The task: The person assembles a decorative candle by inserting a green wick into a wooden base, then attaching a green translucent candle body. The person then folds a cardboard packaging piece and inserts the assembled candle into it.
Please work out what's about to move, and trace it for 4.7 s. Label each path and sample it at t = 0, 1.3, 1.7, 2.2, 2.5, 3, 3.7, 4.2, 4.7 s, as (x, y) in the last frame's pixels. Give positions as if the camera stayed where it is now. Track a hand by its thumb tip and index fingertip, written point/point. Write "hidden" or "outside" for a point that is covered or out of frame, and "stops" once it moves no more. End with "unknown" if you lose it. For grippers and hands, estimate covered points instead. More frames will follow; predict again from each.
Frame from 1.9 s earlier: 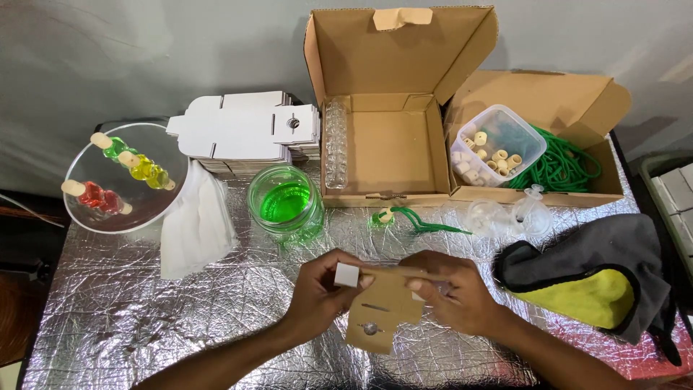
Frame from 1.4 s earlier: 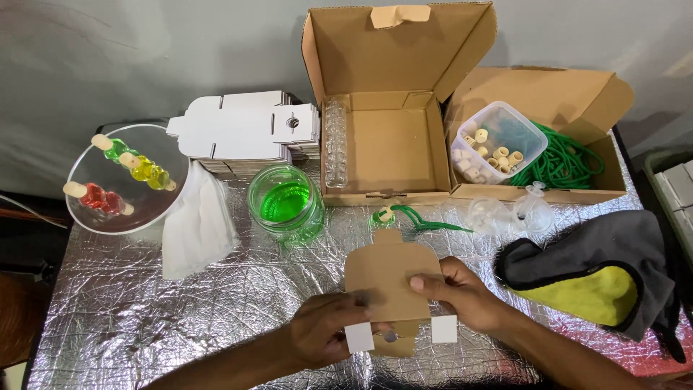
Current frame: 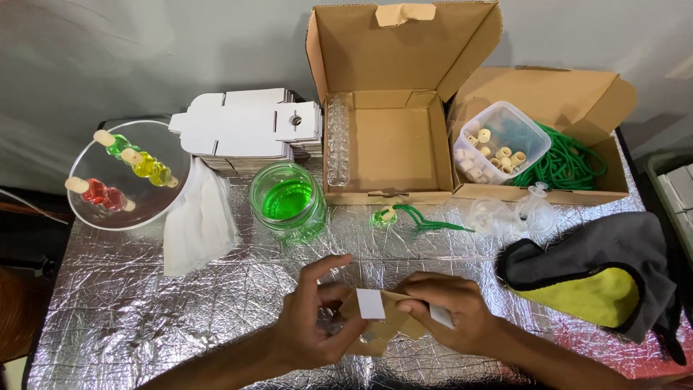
flat brown and white cardboard box blank: (383, 314) (392, 321) (392, 305) (365, 288) (373, 301) (376, 290) (382, 279) (384, 250) (386, 277)
left hand: (367, 318)/(349, 258) (366, 291)/(366, 303) (367, 275)/(356, 289) (346, 258)/(347, 272) (356, 290)/(365, 285) (369, 316)/(367, 300) (370, 310)/(363, 291) (365, 276)/(331, 216) (362, 272)/(367, 251)
right hand: (403, 306)/(394, 298) (398, 313)/(399, 322) (401, 290)/(400, 291) (414, 286)/(404, 276) (403, 289)/(397, 271) (415, 287)/(402, 276) (415, 279)/(393, 249) (424, 273)/(422, 243) (426, 259)/(428, 224)

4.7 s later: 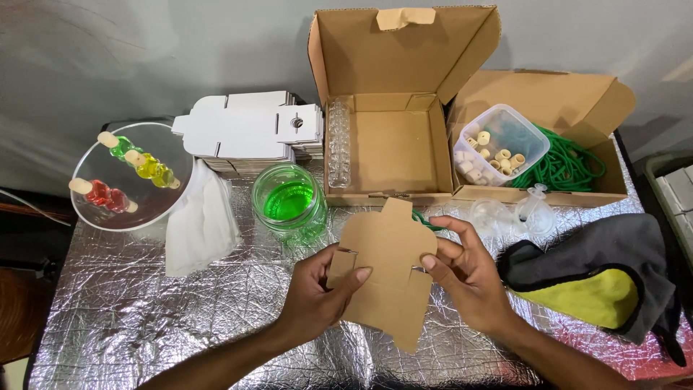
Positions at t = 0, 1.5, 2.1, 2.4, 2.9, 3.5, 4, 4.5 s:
flat brown and white cardboard box blank: (388, 277) (380, 320) (385, 327) (381, 337) (394, 346) (393, 310) (385, 297) (402, 307)
left hand: (364, 272)/(369, 251) (369, 281)/(380, 276) (383, 287)/(377, 258) (388, 304)/(384, 271) (394, 316)/(369, 328) (381, 308)/(384, 286) (380, 308)/(383, 273) (386, 316)/(381, 306)
right hand: (427, 260)/(429, 225) (401, 290)/(380, 263) (390, 294)/(401, 304) (391, 310)/(414, 316) (393, 308)/(409, 320) (408, 269)/(402, 266) (392, 331)/(394, 258) (432, 261)/(441, 293)

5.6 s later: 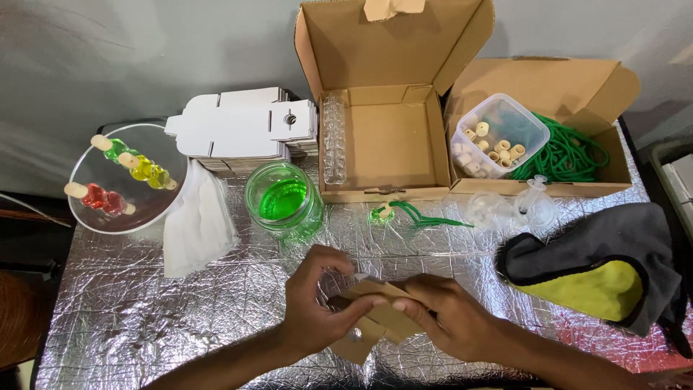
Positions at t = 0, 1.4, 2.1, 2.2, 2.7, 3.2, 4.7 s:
flat brown and white cardboard box blank: (376, 317) (378, 312) (375, 309) (380, 320) (374, 336) (376, 306) (395, 335)
left hand: (381, 298)/(350, 273) (373, 282)/(359, 298) (354, 264)/(338, 291) (370, 278)/(375, 267) (383, 296)/(361, 307) (357, 260)/(356, 262) (377, 297)/(363, 295)
right hand: (398, 305)/(408, 310) (402, 276)/(401, 263) (409, 284)/(397, 254) (397, 283)/(398, 288) (387, 297)/(389, 310) (413, 263)/(401, 263) (386, 293)/(415, 299)

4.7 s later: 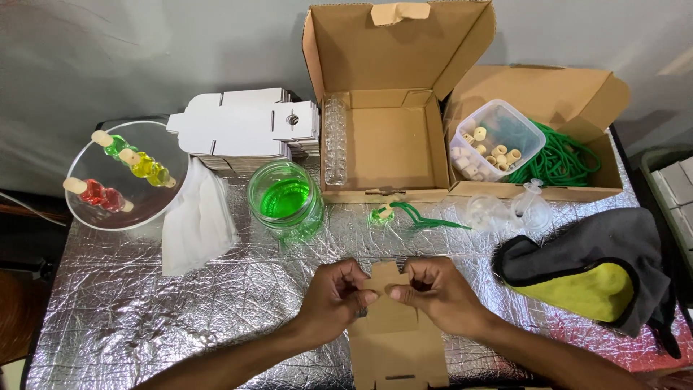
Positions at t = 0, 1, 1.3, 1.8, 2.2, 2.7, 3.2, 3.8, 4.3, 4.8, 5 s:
flat brown and white cardboard box blank: (395, 334) (384, 305) (382, 309) (381, 328) (370, 327) (369, 338) (376, 343) (373, 338) (383, 348) (379, 340) (377, 345)
left hand: (378, 295)/(364, 294) (367, 265)/(369, 253) (364, 281)/(370, 262) (387, 293)/(362, 293) (381, 290)/(378, 256) (385, 294)/(380, 284) (395, 324)/(393, 282) (393, 309)/(381, 295) (396, 322)/(375, 304) (391, 300)/(386, 278) (389, 290)/(389, 285)
right hand: (387, 292)/(415, 298) (406, 261)/(420, 270) (408, 262)/(405, 255) (392, 290)/(404, 292) (408, 269)/(399, 250) (394, 292)/(386, 279) (392, 293)/(406, 297) (400, 277)/(399, 268) (400, 301)/(413, 310) (399, 284)/(399, 276) (394, 286)/(392, 278)

